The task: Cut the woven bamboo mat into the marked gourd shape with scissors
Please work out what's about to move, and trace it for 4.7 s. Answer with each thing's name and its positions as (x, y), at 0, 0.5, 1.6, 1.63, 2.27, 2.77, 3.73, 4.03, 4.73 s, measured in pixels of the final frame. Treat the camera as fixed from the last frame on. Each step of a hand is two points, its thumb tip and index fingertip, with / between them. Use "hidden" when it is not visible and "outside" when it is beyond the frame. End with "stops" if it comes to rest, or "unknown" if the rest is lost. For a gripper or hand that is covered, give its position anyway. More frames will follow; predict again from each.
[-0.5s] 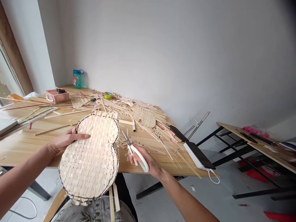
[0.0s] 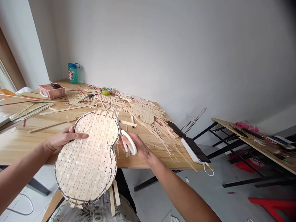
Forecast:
gourd-shaped woven bamboo mat: (88, 157) (88, 157) (87, 159) (87, 159) (85, 164) (85, 166) (82, 170) stops
white-handled scissors: (125, 135) (125, 135) (125, 137) (125, 137) (130, 140) (128, 139) (127, 141) stops
left hand: (87, 137)/(88, 140) (87, 138)/(88, 141) (88, 139)/(88, 141) (88, 139)/(88, 141) (89, 142)/(91, 142) (88, 143)/(92, 140) (89, 147)/(96, 145) (89, 148)/(94, 145) (89, 149)/(93, 148)
right hand: (123, 138)/(125, 143) (121, 140)/(125, 142) (119, 144)/(127, 144) (119, 144)/(128, 145) (125, 147)/(135, 146) (122, 145)/(131, 145) (122, 148)/(131, 145) (118, 146)/(127, 145) (125, 149)/(126, 148)

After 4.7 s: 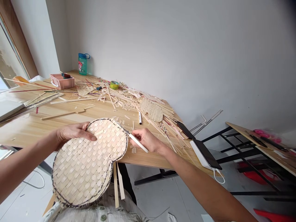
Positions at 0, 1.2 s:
right hand: (132, 144)/(133, 144) (120, 144)/(129, 139)

